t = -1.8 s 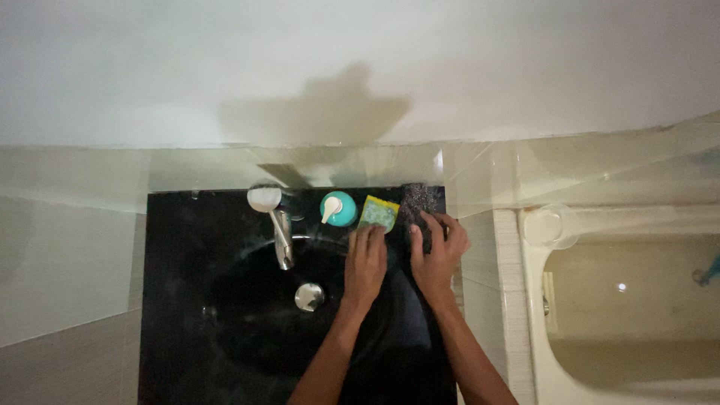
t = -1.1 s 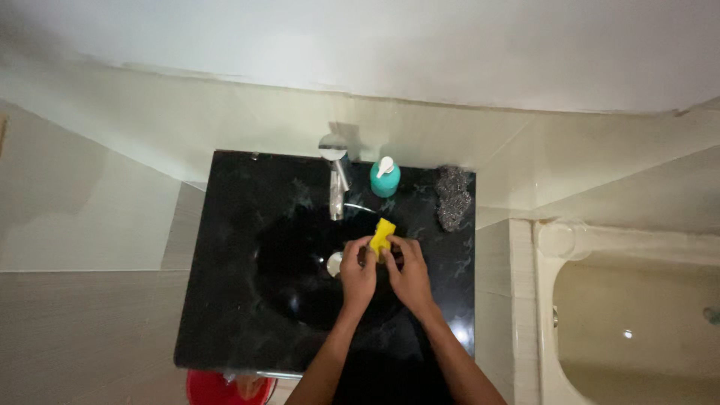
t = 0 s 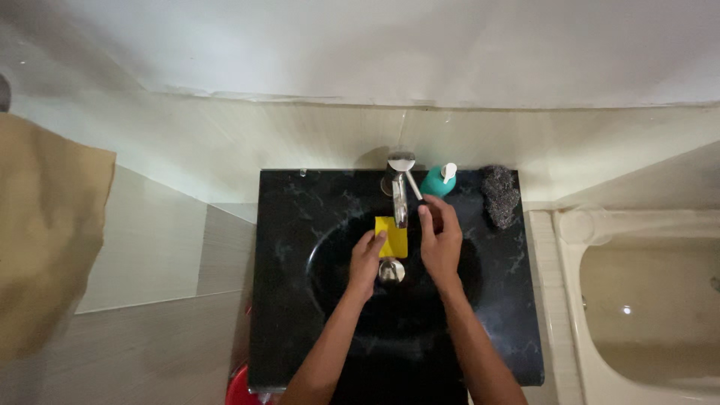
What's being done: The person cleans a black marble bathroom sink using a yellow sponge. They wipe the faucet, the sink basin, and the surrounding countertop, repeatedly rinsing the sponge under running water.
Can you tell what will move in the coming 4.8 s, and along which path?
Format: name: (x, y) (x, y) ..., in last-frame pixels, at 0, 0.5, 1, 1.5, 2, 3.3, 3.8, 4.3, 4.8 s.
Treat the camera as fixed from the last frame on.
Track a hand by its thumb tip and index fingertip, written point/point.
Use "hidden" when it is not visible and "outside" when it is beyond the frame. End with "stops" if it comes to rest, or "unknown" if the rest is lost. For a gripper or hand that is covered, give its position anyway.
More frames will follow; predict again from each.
right hand: (423, 209)/(426, 198) (425, 182)/(420, 179) (405, 225)/(405, 217) (392, 223)/(393, 238) (400, 232)/(396, 230) (400, 243)/(398, 232) (404, 238)/(402, 236) (399, 243)/(397, 234) (398, 236)/(397, 234)

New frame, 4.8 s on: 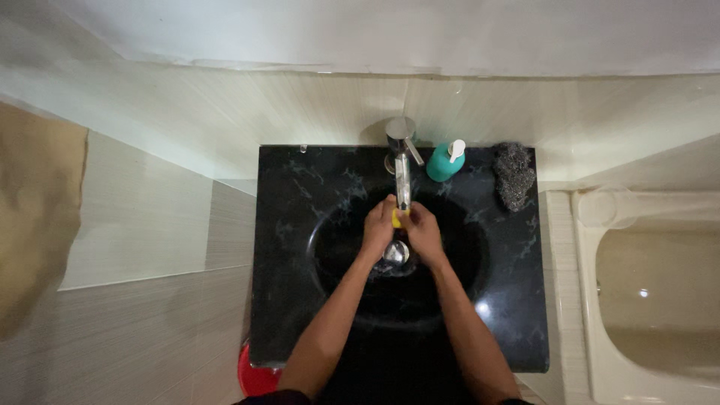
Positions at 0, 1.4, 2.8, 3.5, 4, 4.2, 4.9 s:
left hand: (390, 197)/(399, 208) (385, 218)/(383, 208) (389, 197)/(394, 210) (402, 204)/(400, 205) (390, 193)/(395, 209) (388, 198)/(392, 206) (398, 218)/(390, 205)

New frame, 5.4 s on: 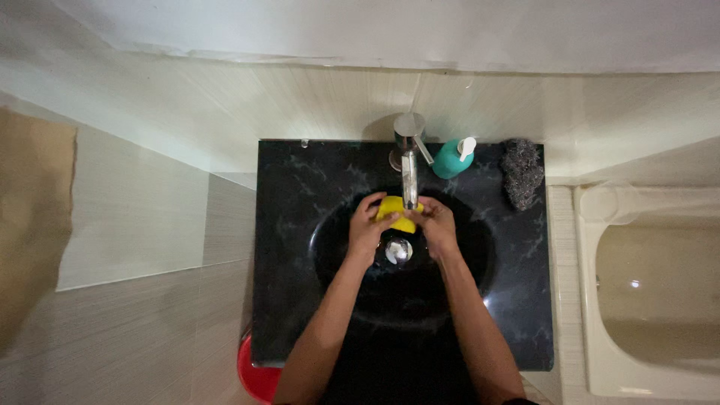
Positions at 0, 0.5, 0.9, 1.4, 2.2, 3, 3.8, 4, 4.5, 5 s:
yellow sponge: (398, 214) (399, 212) (405, 218) (395, 211) (398, 216) (471, 264) (527, 242) (526, 272) (537, 243) (497, 269)
left hand: (396, 216)/(386, 196) (392, 214)/(384, 194) (394, 215)/(393, 205) (385, 209)/(388, 199) (385, 210)/(391, 205) (434, 260)/(434, 253) (483, 278)/(476, 269) (483, 281)/(477, 273) (478, 289)/(474, 282) (474, 291)/(469, 284)
right hand: (406, 211)/(409, 200) (410, 213)/(408, 200) (413, 212)/(410, 202) (429, 194)/(434, 177) (433, 204)/(439, 185) (476, 265)/(476, 254) (515, 259)/(524, 237) (519, 296)/(525, 271) (527, 263)/(532, 238) (491, 292)/(490, 267)

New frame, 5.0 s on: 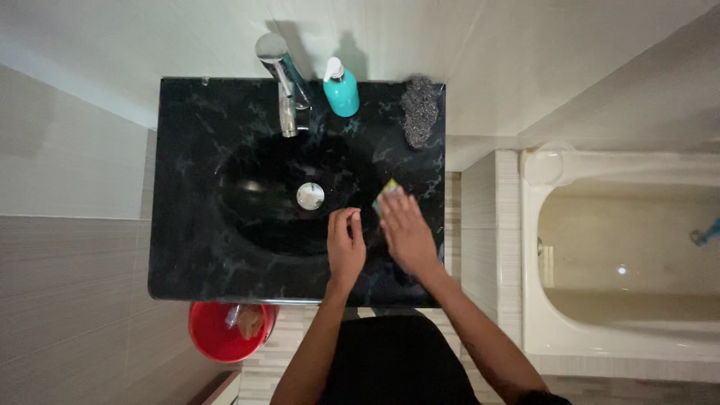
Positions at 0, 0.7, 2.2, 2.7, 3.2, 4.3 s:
yellow sponge: (389, 199) (390, 207) (374, 228) (376, 239) (412, 235) (377, 275)
left hand: (358, 215)/(358, 211) (358, 216)/(359, 211) (337, 231)/(339, 225) (333, 249)/(334, 244) (338, 263)/(337, 257) (336, 274)/(339, 260)
right hand: (384, 222)/(383, 196) (386, 232)/(385, 205) (374, 247)/(370, 222) (372, 260)/(371, 239) (398, 253)/(407, 231) (377, 298)/(374, 277)

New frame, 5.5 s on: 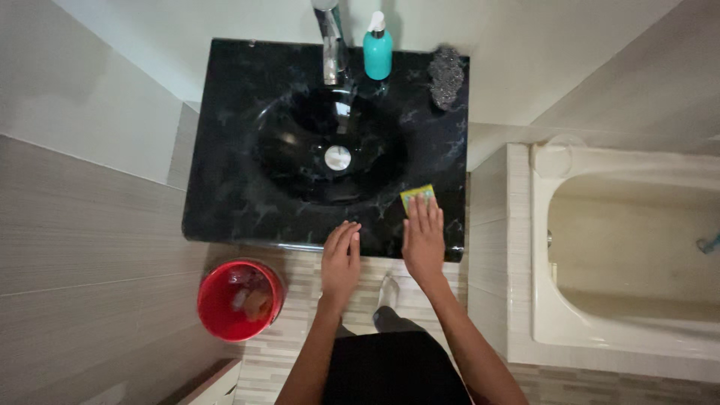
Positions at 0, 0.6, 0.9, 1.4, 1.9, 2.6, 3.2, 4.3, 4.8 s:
yellow sponge: (419, 201) (408, 223) (371, 206) (384, 226) (317, 221) (328, 218) (440, 222) (370, 219) (312, 211)
left hand: (356, 236)/(358, 226) (327, 234)/(331, 226) (315, 233)/(318, 224) (296, 233)/(301, 224) (284, 233)/(289, 224) (308, 232)/(312, 223) (376, 240)/(378, 230) (329, 234)/(326, 219) (281, 232)/(281, 218)
right hand: (406, 222)/(412, 198) (397, 244)/(402, 221) (358, 223)/(364, 200) (371, 246)/(377, 223) (312, 245)/(312, 222) (325, 241)/(325, 217) (427, 242)/(435, 221) (369, 242)/(367, 217) (305, 230)/(307, 208)

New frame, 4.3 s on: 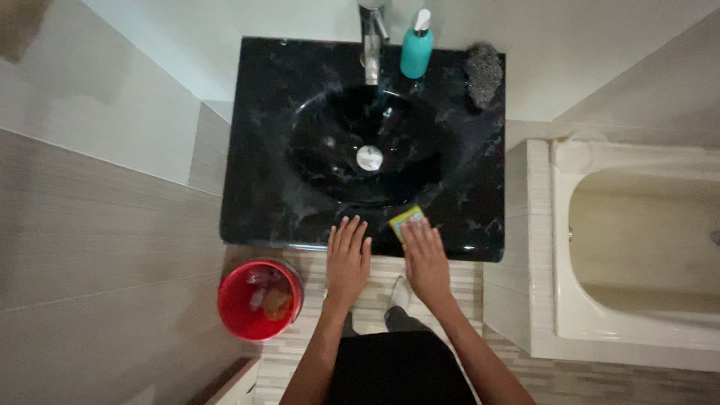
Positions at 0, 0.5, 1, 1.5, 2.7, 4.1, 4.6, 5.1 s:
yellow sponge: (408, 224) (350, 217) (362, 220) (321, 229) (277, 205) (273, 205) (245, 193) (251, 137)
left hand: (369, 241)/(364, 224) (321, 240)/(319, 224) (287, 235)/(287, 221) (274, 237)/(276, 224) (288, 224)/(282, 198) (285, 222)/(277, 194) (259, 209)/(250, 183) (266, 153)/(255, 128)
right hand: (407, 247)/(406, 223) (343, 236)/(345, 214) (353, 238)/(356, 216) (323, 254)/(317, 230) (332, 232)/(332, 228) (305, 223)/(305, 222) (313, 194)/(312, 194) (312, 164)/(310, 163)

